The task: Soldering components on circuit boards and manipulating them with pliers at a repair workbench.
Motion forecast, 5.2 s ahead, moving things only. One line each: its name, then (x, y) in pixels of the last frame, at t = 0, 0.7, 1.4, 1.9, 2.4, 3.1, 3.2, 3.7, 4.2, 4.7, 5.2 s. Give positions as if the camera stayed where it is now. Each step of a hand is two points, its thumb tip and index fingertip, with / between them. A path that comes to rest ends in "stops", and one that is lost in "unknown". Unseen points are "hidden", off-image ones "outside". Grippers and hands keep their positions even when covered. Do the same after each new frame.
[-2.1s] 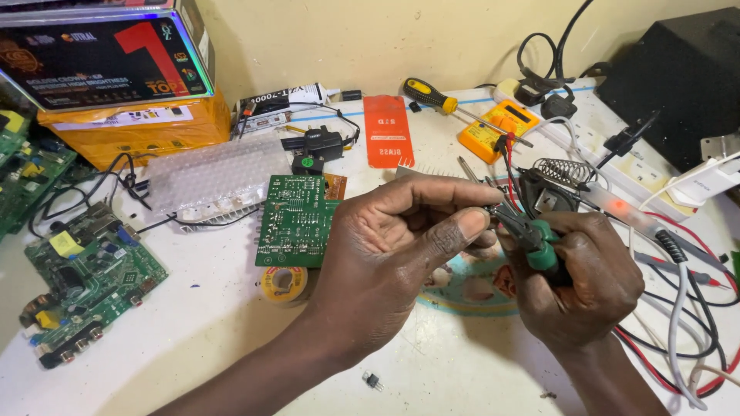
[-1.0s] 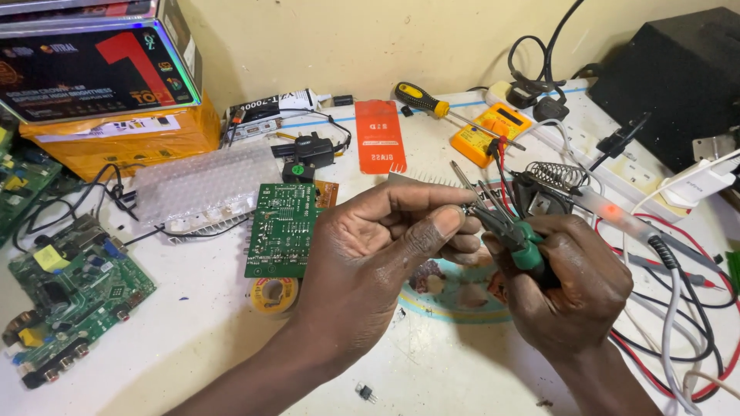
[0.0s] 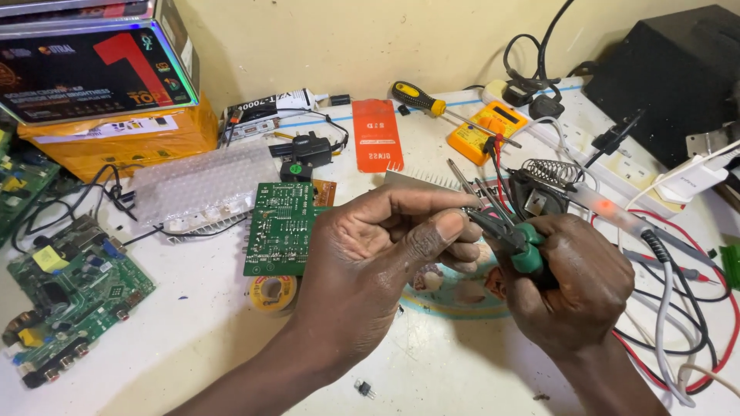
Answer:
green-handled pliers: (523, 243) (512, 237) (512, 242) (518, 247) (521, 237) (530, 241) (533, 242) (544, 248) (524, 232) (428, 294) (452, 309)
small black electronic component: (469, 211) (458, 200) (458, 210) (464, 213) (468, 207) (473, 218) (475, 219) (488, 233) (473, 218) (464, 238) (459, 250)
left hand: (456, 217)/(471, 201) (442, 212)/(448, 189) (453, 222)/(448, 202) (457, 229)/(449, 208) (457, 221)/(460, 201) (464, 229)/(469, 208) (462, 231)/(472, 206) (475, 243)/(485, 221) (466, 234)/(478, 195) (421, 202)/(418, 195) (458, 255)/(450, 247)
right hand: (528, 257)/(531, 256) (491, 233)/(517, 269) (505, 244)/(519, 265) (512, 257)/(507, 272) (513, 239)/(535, 270) (535, 251)/(543, 258) (537, 245)/(543, 254) (536, 230)/(554, 254) (499, 229)/(517, 255) (417, 333)/(464, 307) (460, 269)/(463, 249)

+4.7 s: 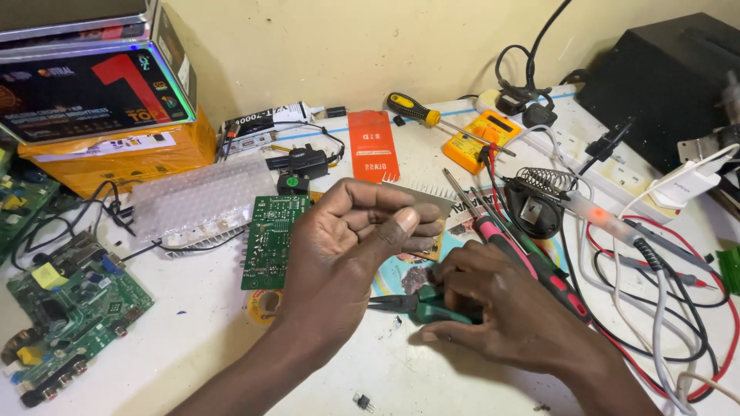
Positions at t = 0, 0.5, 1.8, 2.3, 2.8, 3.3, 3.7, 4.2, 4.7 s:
green-handled pliers: (425, 305) (463, 320) stops
small black electronic component: (459, 250) (455, 261) (509, 216) (514, 216) (508, 217) (516, 209) (526, 215) (527, 219) (528, 221)
small circuit board with heatsink: (423, 220) (423, 220) (472, 243) (493, 245) (493, 249) (500, 240) (537, 236) (540, 236) (545, 237)
left hand: (415, 216)/(412, 209) (454, 266)/(447, 259) (454, 217)/(455, 187) (488, 236)/(489, 188) (492, 243)/(491, 196) (500, 260)/(481, 205) (516, 288)/(484, 217) (524, 297)/(489, 218) (527, 299)/(489, 230)
right hand: (415, 345)/(462, 317) (457, 280)/(459, 260) (515, 229)/(520, 205) (524, 226)/(526, 209) (514, 227)/(524, 207) (528, 216)/(532, 202) (538, 221)/(546, 209) (542, 227)/(547, 218) (536, 230)/(546, 227)

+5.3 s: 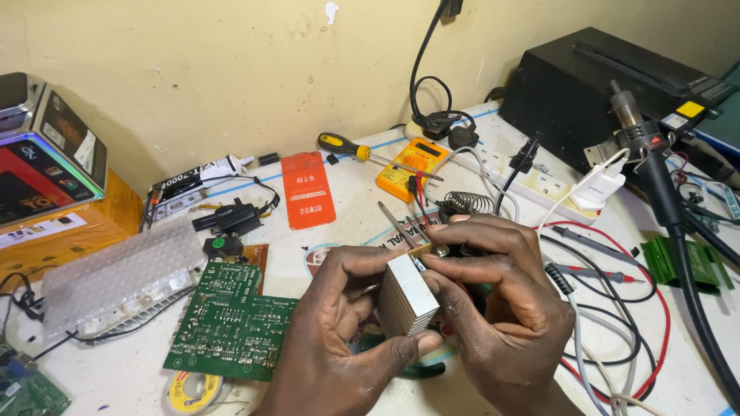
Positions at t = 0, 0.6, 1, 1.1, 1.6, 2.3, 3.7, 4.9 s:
small circuit board with heatsink: (414, 289) (418, 293) (421, 296) (421, 296) (419, 299) (421, 290) (412, 278) (388, 300)
left hand: (437, 341)/(400, 268) (441, 344)/(407, 266) (451, 347)/(410, 269) (451, 347)/(410, 269) (445, 343)/(413, 272) (437, 340)/(412, 255) (375, 283)/(364, 242) (375, 281)/(372, 245)
right hand: (429, 265)/(428, 262) (440, 278)/(436, 270) (439, 277)/(438, 262) (440, 276)/(438, 262) (445, 281)/(446, 265) (447, 273)/(444, 257) (415, 296)/(401, 301) (429, 297)/(444, 279)

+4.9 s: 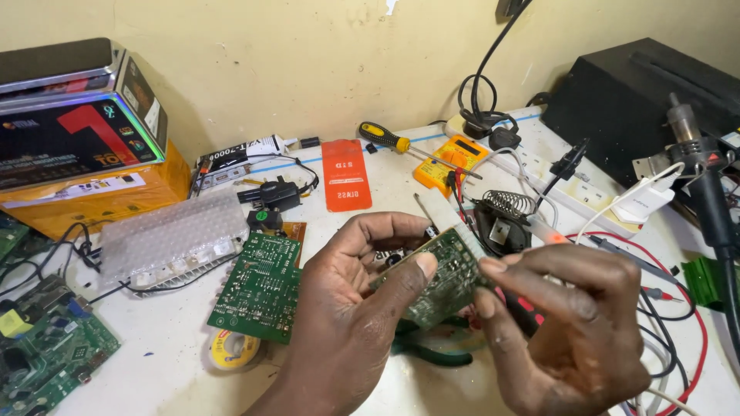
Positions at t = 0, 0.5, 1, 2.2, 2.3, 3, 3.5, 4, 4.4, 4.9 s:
small circuit board with heatsink: (437, 281) (442, 308) (417, 312) (388, 264) (383, 252) (396, 282) (414, 276) (421, 287) stops
soldering iron with red light: (555, 238) (555, 238) (555, 238) (555, 238) (555, 238) (555, 238) (570, 234) (654, 186) (567, 222) (558, 226)
L-shaped green circuit board: (262, 290) (262, 290) (262, 290) (262, 290) (262, 290) (247, 293) (234, 292) stops
left hand: (429, 261)/(424, 228) (458, 284)/(445, 247) (432, 271)/(436, 249) (372, 223)/(360, 206) (366, 220)/(351, 200) (386, 252)/(381, 218) (394, 258)/(380, 227) (398, 271)/(381, 241) stops
right hand: (481, 282)/(499, 265) (477, 269)/(486, 256) (464, 272)/(471, 262) (456, 259)/(453, 247) (453, 262)/(447, 254) (447, 275)/(445, 265) (548, 257)/(573, 245) (654, 289)/(643, 252) (592, 218)/(562, 202) (577, 217)/(555, 214)

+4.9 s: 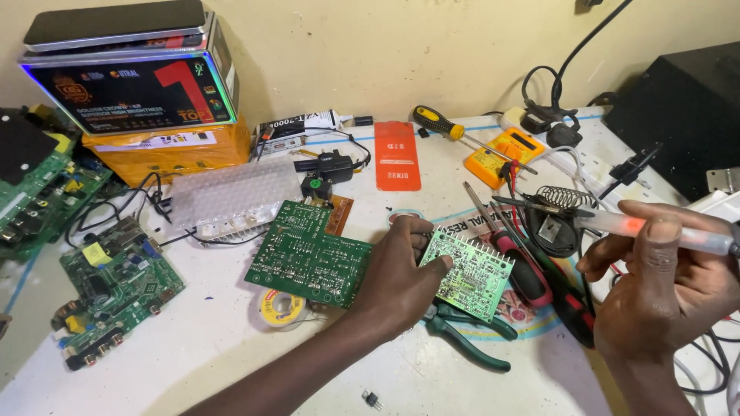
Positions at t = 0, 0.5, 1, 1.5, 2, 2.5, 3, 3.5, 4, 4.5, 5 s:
soldering iron with red light: (634, 225) (638, 215) (616, 242) (613, 255) (542, 278) (538, 269) (607, 233) (586, 241) stops
yellow solder wire spool: (281, 305) (281, 305) (255, 301) (320, 291) (426, 265) (416, 289) (408, 260) stops
left hand: (452, 259)/(433, 229) (367, 281)/(404, 250) (257, 325)/(257, 269) (331, 283)/(357, 270) (454, 275)/(458, 243) (449, 280)/(448, 283) (424, 247)/(420, 247) (419, 251)/(417, 249) (417, 248)/(415, 246) stops
right hand: (656, 218)/(627, 214) (677, 223)/(633, 196) (591, 226)/(592, 229) (582, 239)/(559, 213) (481, 300)/(499, 263) (493, 281)/(501, 254) (585, 227)/(566, 218) (561, 227)/(574, 239) (555, 228)/(571, 239) (552, 233)/(560, 242) (557, 233)/(562, 242)

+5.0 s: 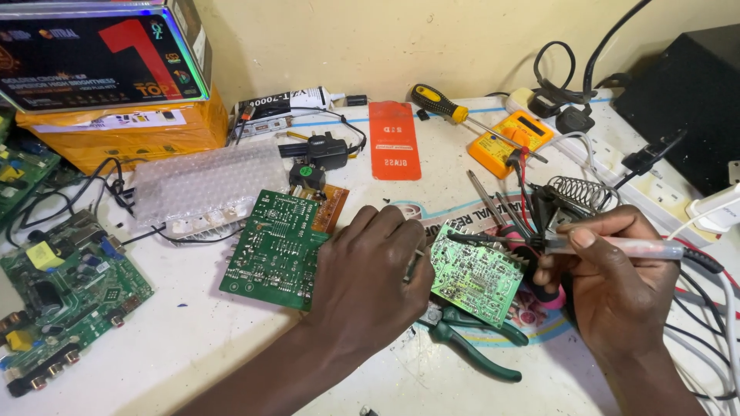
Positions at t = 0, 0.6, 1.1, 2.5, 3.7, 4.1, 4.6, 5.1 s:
small circuit board with heatsink: (475, 275) (475, 275) (475, 275) (475, 275) (475, 275) (467, 270) (490, 271) (497, 269)
soldering iron with red light: (614, 246) (611, 241) (609, 237) (600, 213) (624, 203) (506, 254) (530, 247) (580, 252)
yellow solder wire spool: (412, 266) (410, 265) (409, 264) (411, 264) (402, 255) (386, 242) (361, 220) (361, 220)
left hand: (423, 252)/(419, 241) (420, 249)/(416, 242) (418, 250)/(413, 245) (417, 250)/(414, 246) (408, 242)/(404, 229) (403, 235)/(384, 202) (450, 247)/(437, 197) (442, 247)/(451, 242)
right hand: (579, 233)/(583, 243) (575, 230)/(567, 230) (572, 227)/(556, 228) (568, 208)/(547, 208) (594, 189)/(567, 186) (456, 321)/(475, 214) (485, 317)/(493, 213) (504, 332)/(544, 220)

